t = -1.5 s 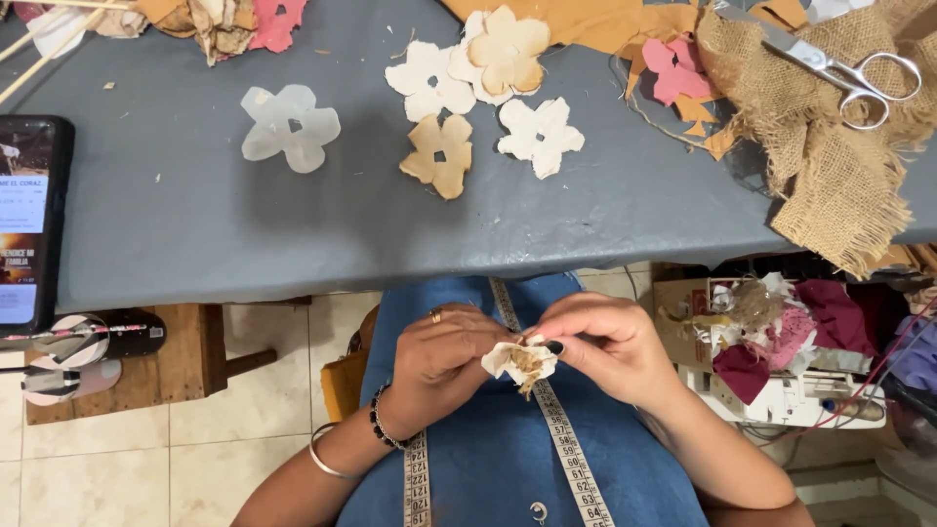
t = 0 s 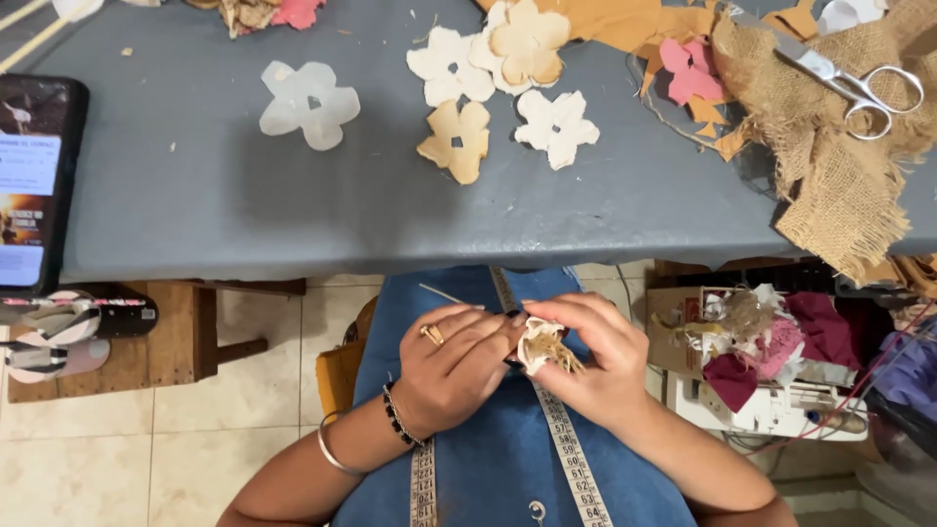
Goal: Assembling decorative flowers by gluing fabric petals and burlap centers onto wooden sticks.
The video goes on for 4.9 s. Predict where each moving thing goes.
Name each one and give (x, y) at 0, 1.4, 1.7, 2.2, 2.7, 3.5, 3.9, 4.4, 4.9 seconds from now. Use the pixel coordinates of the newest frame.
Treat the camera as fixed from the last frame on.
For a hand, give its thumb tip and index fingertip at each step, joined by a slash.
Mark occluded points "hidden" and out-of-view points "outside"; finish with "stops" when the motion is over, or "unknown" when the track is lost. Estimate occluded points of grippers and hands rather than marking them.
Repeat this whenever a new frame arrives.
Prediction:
cream fabric flower with burlap center on a wooden stick: (537, 346) (539, 352) (538, 338) (528, 361) (528, 346) (518, 256) (527, 268) (612, 162) (736, 225)
left hand: (521, 342)/(514, 335) (518, 350)/(517, 350) (512, 326)/(517, 328) (522, 351)/(518, 349) (521, 338)/(517, 334) (510, 283)/(516, 268) (518, 287)/(523, 278) (595, 262)/(612, 220) (694, 327)/(709, 308)
right hand: (520, 354)/(532, 307) (544, 360)/(537, 342) (532, 341)/(532, 317) (547, 347)/(548, 349) (547, 336)/(545, 333) (548, 272)/(552, 264) (557, 284)/(562, 280) outside outside

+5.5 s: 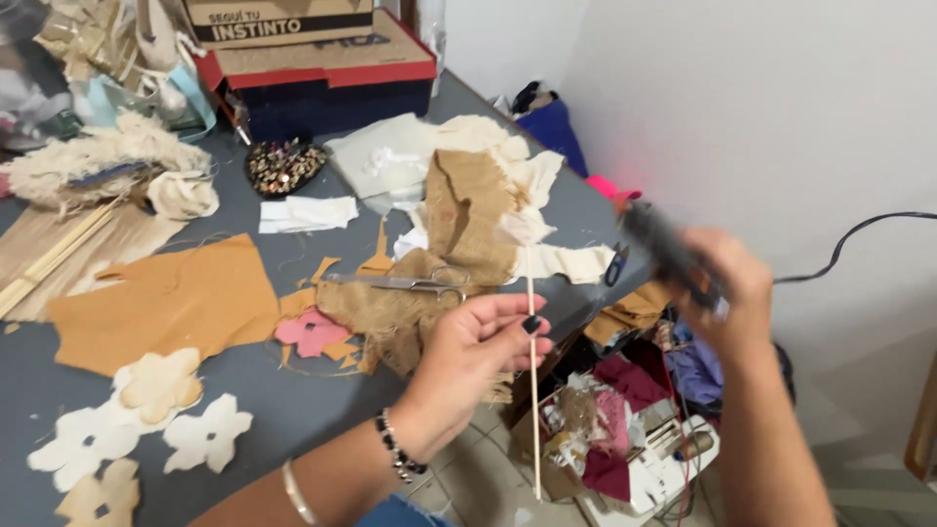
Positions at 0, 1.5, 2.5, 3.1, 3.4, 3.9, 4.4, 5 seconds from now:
cream fabric flower with burlap center on a wooden stick: (527, 242) (575, 237) (576, 237) (579, 236) (582, 237) (576, 233) (577, 237) (318, 322)
black hot glue gun: (671, 256) (655, 292) (660, 291) (661, 292) (661, 293) (663, 295) (667, 295) (596, 233)
left hand: (533, 329)/(541, 304) (582, 329)/(584, 309) (582, 325)/(593, 310) (584, 326)/(597, 308) (585, 331)/(601, 310) (583, 330)/(602, 307) (585, 335)/(606, 313) (342, 470)/(372, 425)
right hand: (660, 271)/(675, 237) (640, 303)/(641, 290) (647, 304)/(645, 293) (647, 305)/(649, 292) (645, 306)/(648, 288) (644, 308)/(646, 295) (647, 305)/(646, 286) (609, 266)/(594, 227)

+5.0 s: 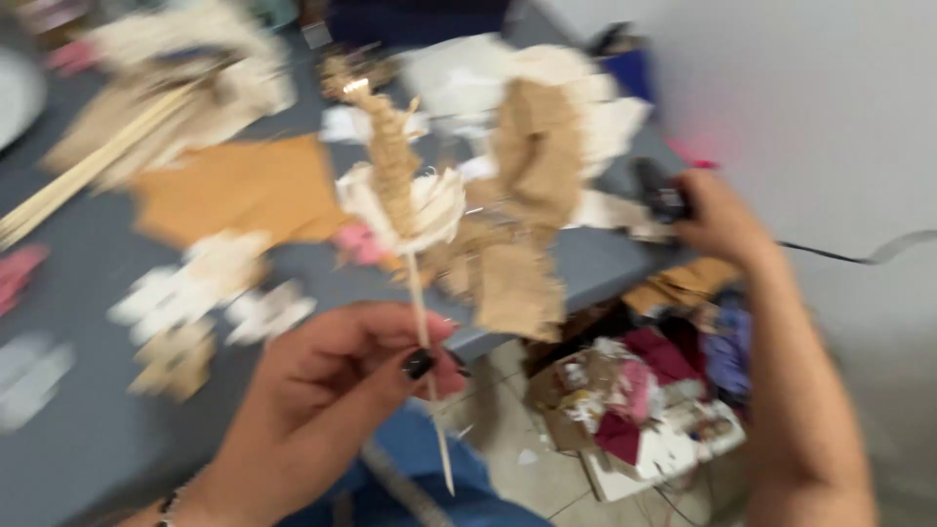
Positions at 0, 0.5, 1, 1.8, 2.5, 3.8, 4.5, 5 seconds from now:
cream fabric flower with burlap center on a wooden stick: (403, 217) outside outside (59, 463) (152, 453) (238, 405) (247, 386) (252, 392)
black hot glue gun: (663, 195) hidden hidden hidden (565, 226) stops
tan flower-shaped fabric petal with center hole: (174, 360) (174, 360) (176, 365) (230, 378) (262, 351) (290, 449) (271, 413) (278, 417)
left hand: (412, 364)/(441, 330) outside outside outside/(76, 510) outside/(167, 505) (215, 483)/(247, 457) (240, 470)/(261, 453) (243, 477)/(260, 457)

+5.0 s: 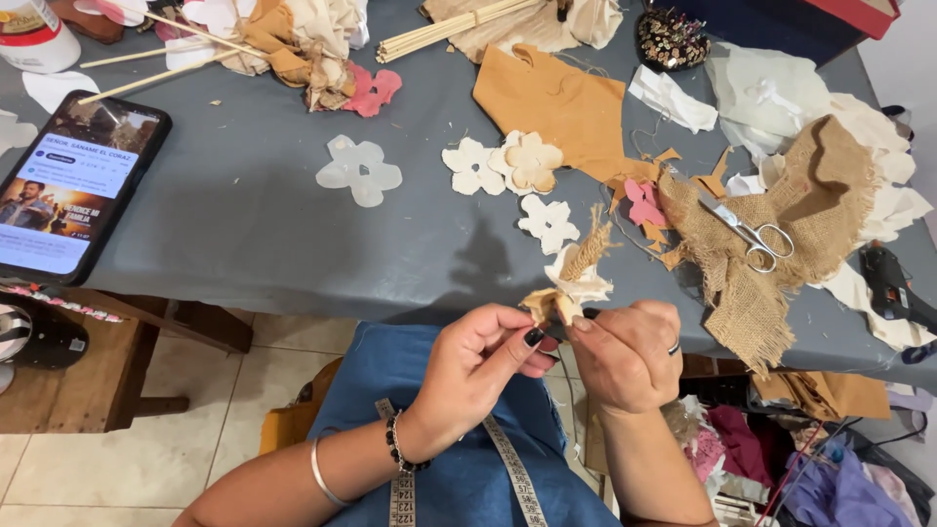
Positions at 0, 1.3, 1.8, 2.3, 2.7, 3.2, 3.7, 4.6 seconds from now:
cream fabric flower with burlap center on a wooden stick: (577, 277) (553, 282) (563, 283) (568, 282) (562, 285) (549, 288) (537, 274) (546, 292)
tan flower-shaped fabric petal with center hole: (550, 306) (537, 312) (552, 314) (554, 308) (526, 310) (517, 314) (504, 298) (525, 319)
left hand: (530, 337)/(534, 329) (523, 338)/(534, 332) (531, 348)/(522, 319) (506, 351)/(531, 291) (521, 337)/(532, 291) (511, 336)/(535, 317) (508, 330)/(529, 310) (528, 344)/(526, 291)
right hand: (571, 318)/(578, 326) (557, 322)/(564, 322) (553, 317)/(584, 320) (559, 321)/(602, 330) (550, 341)/(571, 367) (545, 321)/(560, 318) stops

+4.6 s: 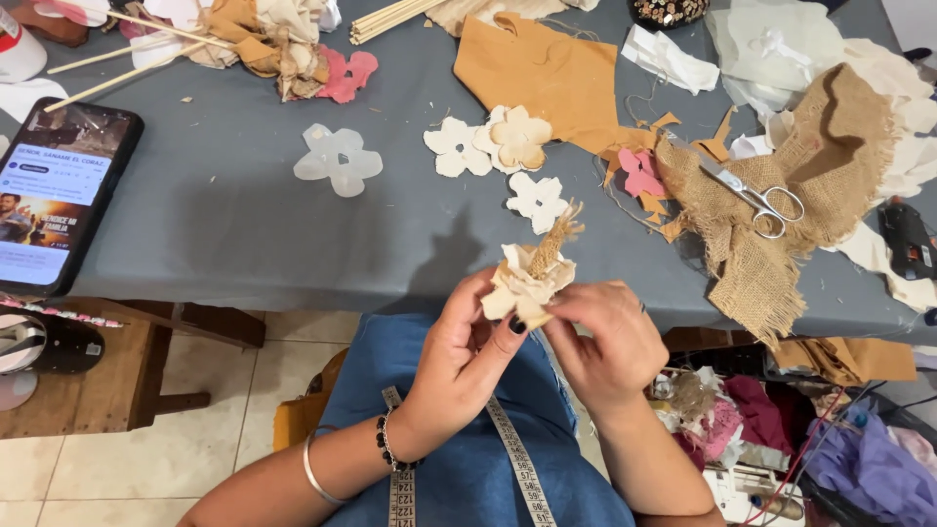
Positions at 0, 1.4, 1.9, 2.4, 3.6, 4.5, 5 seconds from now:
cream fabric flower with burlap center on a wooden stick: (536, 271) (495, 359) (493, 408) (494, 432) (491, 430) (473, 406) (478, 406)
tan flower-shaped fabric petal with center hole: (515, 300) (475, 384) (491, 385) (507, 422) (493, 425) (491, 413) (498, 413)
left hand: (518, 326)/(515, 271) (483, 374)/(470, 334) (470, 397)/(487, 374) (481, 438)/(487, 401) (475, 426)/(480, 409) (459, 401)/(464, 379) (467, 399)/(472, 379)
right hand: (539, 306)/(553, 304) (552, 373)/(536, 361) (535, 398)/(543, 376) (527, 433)/(532, 409) (529, 444)/(524, 410) (489, 412)/(495, 389) (496, 414)/(502, 389)

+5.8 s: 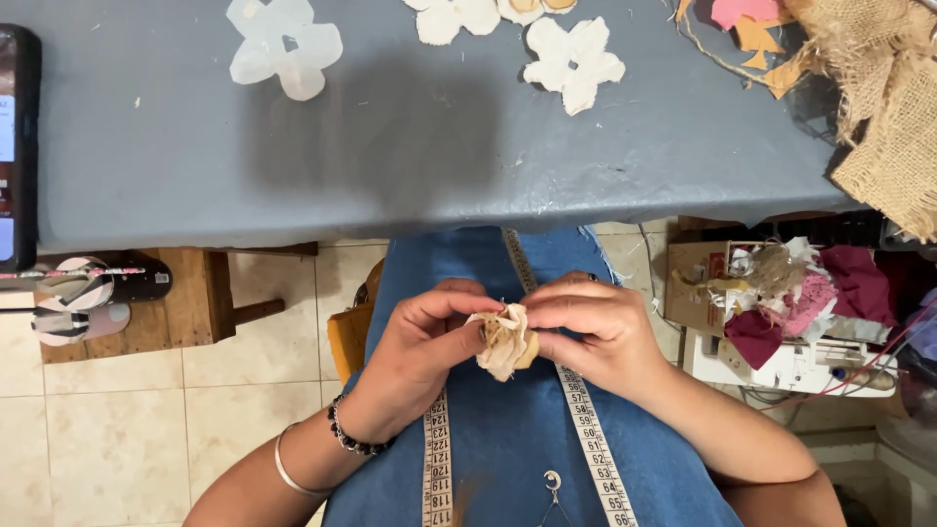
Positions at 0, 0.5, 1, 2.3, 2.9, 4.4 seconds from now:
cream fabric flower with burlap center on a wooden stick: (502, 340) (581, 265) (568, 223) (577, 204) (589, 193) (586, 266)
tan flower-shaped fabric petal with center hole: (526, 347) (560, 281) (558, 254) (574, 231) (585, 223) (553, 251)
left hand: (493, 328)/(498, 306) (523, 341)/(507, 273) (553, 305)/(541, 267) (580, 251)/(578, 228) (594, 244)/(590, 213) (549, 276)/(556, 229)
right hand: (521, 341)/(517, 318) (548, 307)/(550, 301) (549, 275)/(534, 276) (609, 236)/(611, 223) (614, 227)/(621, 244) (569, 295)/(616, 205)

